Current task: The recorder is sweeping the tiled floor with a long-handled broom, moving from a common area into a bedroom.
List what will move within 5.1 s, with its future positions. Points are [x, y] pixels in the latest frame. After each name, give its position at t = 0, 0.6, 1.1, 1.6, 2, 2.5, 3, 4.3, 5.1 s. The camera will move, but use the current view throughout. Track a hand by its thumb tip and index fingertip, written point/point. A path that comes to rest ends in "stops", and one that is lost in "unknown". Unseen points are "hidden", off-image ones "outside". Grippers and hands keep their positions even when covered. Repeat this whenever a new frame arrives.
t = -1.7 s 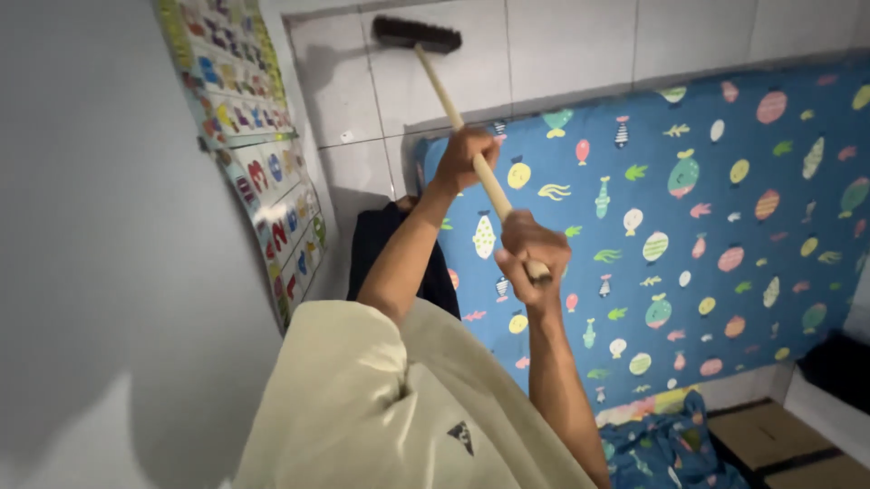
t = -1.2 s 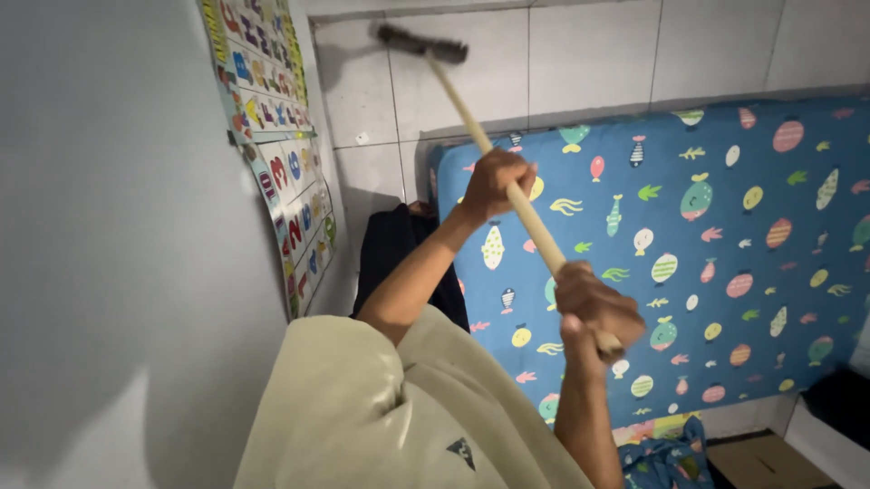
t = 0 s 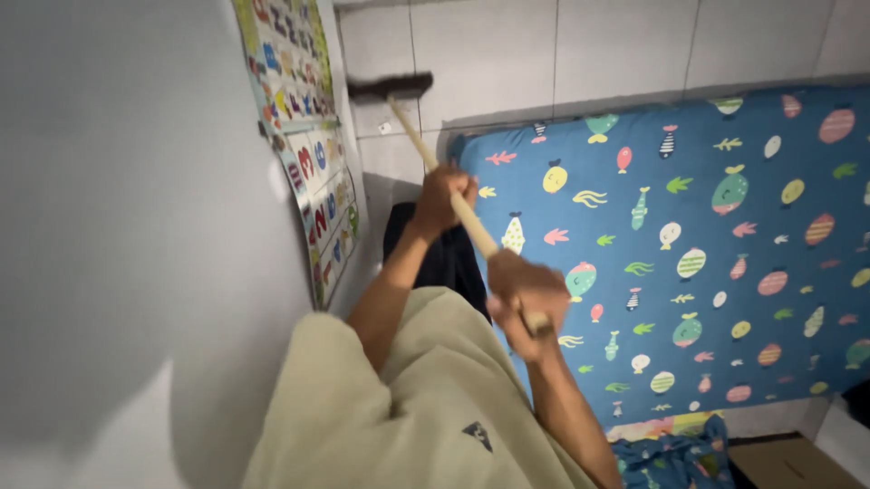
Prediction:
broom with wooden handle and dark bristles: [434, 166] [422, 157] [474, 101] [470, 178] [513, 120] [519, 189] [525, 184] [436, 197] [501, 419]
left hand: [476, 182]/[456, 198] [462, 172]/[443, 191] [513, 124]/[491, 144] [508, 210]/[485, 227] [541, 175]/[528, 168] [548, 260]/[544, 250] [534, 238]/[529, 233] [465, 214]/[446, 223] [519, 400]/[508, 404]
right hand: [492, 297]/[510, 306] [460, 295]/[470, 296] [507, 253]/[526, 262] [523, 368]/[544, 386] [540, 246]/[551, 260] [609, 425]/[606, 429] [612, 342]/[580, 355] [467, 330]/[484, 341] outside

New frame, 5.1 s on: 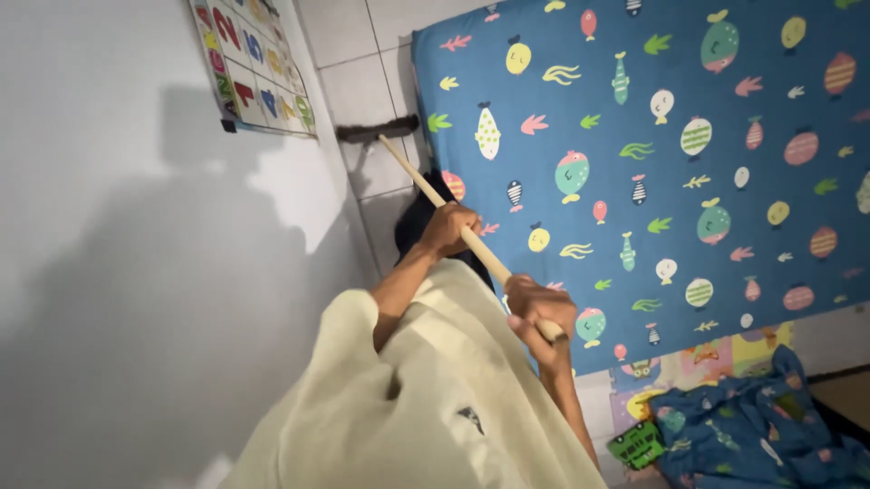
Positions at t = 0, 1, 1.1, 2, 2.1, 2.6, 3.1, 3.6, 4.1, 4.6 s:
broom with wooden handle and dark bristles: [439, 202] [430, 247] [432, 249] [370, 160] [382, 190] [393, 220] [438, 316] [440, 358] [389, 218] [452, 356]
left hand: [480, 228]/[468, 234] [472, 287]/[464, 283] [474, 296]/[471, 293] [412, 173]/[402, 189] [430, 210]/[416, 223] [447, 232]/[433, 248] [472, 310]/[456, 315] [475, 331]/[460, 345] [421, 211]/[408, 212] [499, 344]/[485, 364]
right hand: [510, 322]/[535, 331] [519, 364]/[503, 369] [516, 373]/[506, 385] [393, 265]/[416, 273] [417, 293]/[442, 301] [451, 359]/[466, 367] [479, 400]/[491, 421] outside [416, 301]/[414, 294] [530, 471]/[532, 471]

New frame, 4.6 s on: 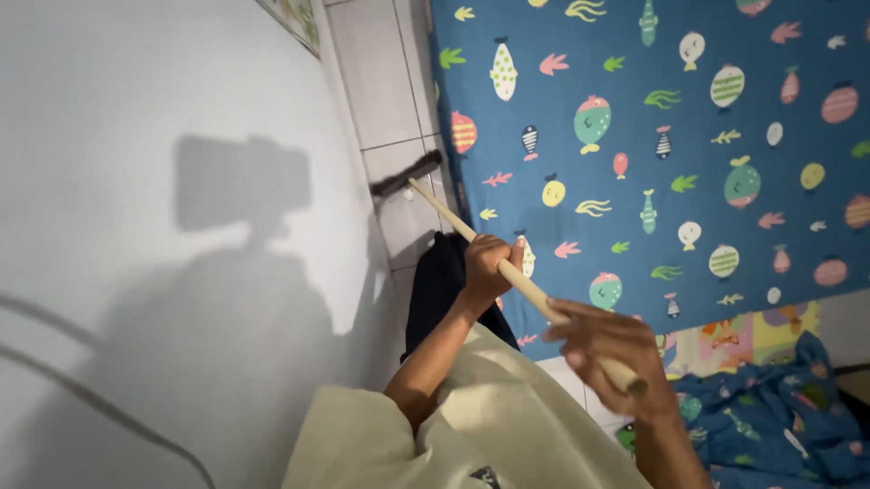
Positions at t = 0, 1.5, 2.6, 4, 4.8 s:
broom with wooden handle and dark bristles: [469, 235] [488, 232] [549, 446] [510, 485] [482, 404]
left hand: [522, 241]/[504, 266] [517, 246]/[498, 266] [573, 446]/[562, 443] [545, 461]/[523, 467] [504, 382]/[499, 386]
right hand: [569, 347]/[572, 350] [565, 391]/[568, 410] outside outside outside

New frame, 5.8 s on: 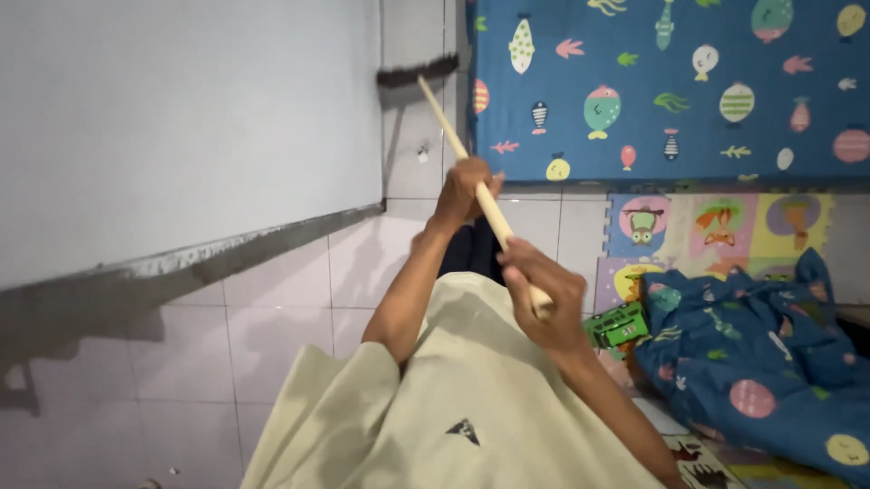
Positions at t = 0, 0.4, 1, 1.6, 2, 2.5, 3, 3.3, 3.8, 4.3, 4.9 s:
broom with wooden handle and dark bristles: [462, 155] [451, 207] [395, 310] [393, 244] [396, 315] [409, 270] [422, 318] [414, 329] [395, 264] [397, 323] [476, 360]
left hand: [505, 188]/[486, 199] [487, 228]/[473, 234] [453, 321]/[432, 329] [440, 255]/[432, 256] [453, 327]/[436, 333] [445, 287]/[434, 288] [447, 340]/[428, 339] [445, 348]/[421, 350] [423, 295]/[420, 290] [441, 350]/[434, 348] outside
right hand: [510, 265]/[507, 263] [477, 287]/[478, 277] [408, 427]/[406, 428] [405, 326]/[405, 333] [419, 405]/[421, 412] [414, 380]/[412, 376] [405, 417]/[407, 414] [393, 438]/[396, 446] [381, 358]/[384, 362] [390, 467]/[392, 446] [497, 336]/[495, 344]

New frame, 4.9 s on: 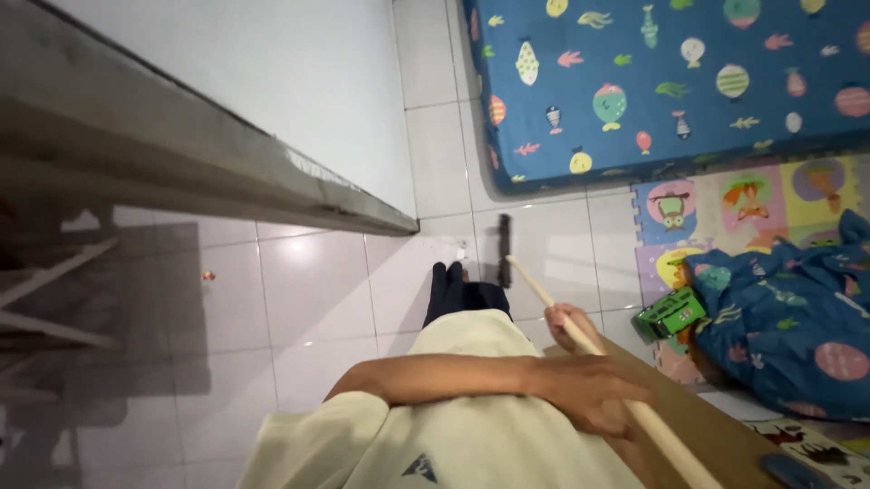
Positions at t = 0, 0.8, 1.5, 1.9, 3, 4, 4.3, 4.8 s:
broom with wooden handle and dark bristles: [549, 304] [522, 318] [500, 288] [494, 196] [437, 12] [477, 166] [447, 178] [502, 321]
left hand: [627, 438]/[651, 406] [555, 388]/[536, 403] [512, 377]/[520, 333] [272, 231]/[218, 221] [231, 129]/[164, 174] [243, 345]/[222, 333] [432, 391]/[425, 376] [415, 376]/[416, 376]
right hand: [557, 299]/[558, 306] [512, 299]/[510, 306] [500, 285]/[501, 290] [517, 251]/[514, 249] [449, 52]/[455, 54] [528, 219]/[532, 207] [481, 219]/[485, 212] [563, 376]/[562, 353]

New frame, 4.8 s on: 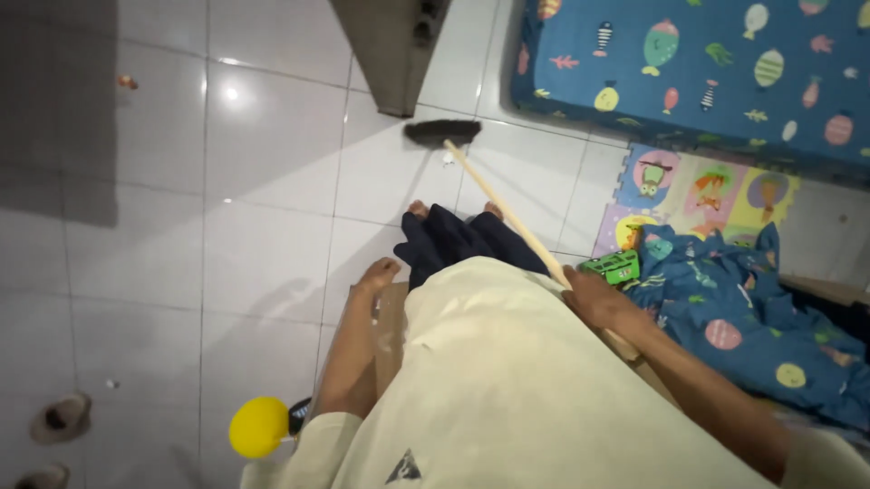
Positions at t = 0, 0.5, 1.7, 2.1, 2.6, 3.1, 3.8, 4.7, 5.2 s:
broom with wooden handle and dark bristles: [519, 228] [620, 244] [619, 243] [568, 226] [559, 256] [608, 232] [567, 247] [526, 235] [537, 219]
left hand: [404, 260]/[400, 261] [405, 260]/[399, 258] [409, 255]/[405, 254] [392, 272]/[389, 273] [409, 247]/[405, 249] [391, 267]/[386, 269] [403, 256]/[400, 256] [405, 268]/[400, 269] [396, 275]/[392, 277]
right hand: [566, 291]/[567, 272] [656, 308]/[657, 293] [663, 299]/[654, 300] [576, 277]/[587, 276] [572, 277]/[582, 259] [608, 247]/[614, 251] [564, 266]/[571, 250] [537, 257]/[536, 244] [543, 246]/[545, 252]

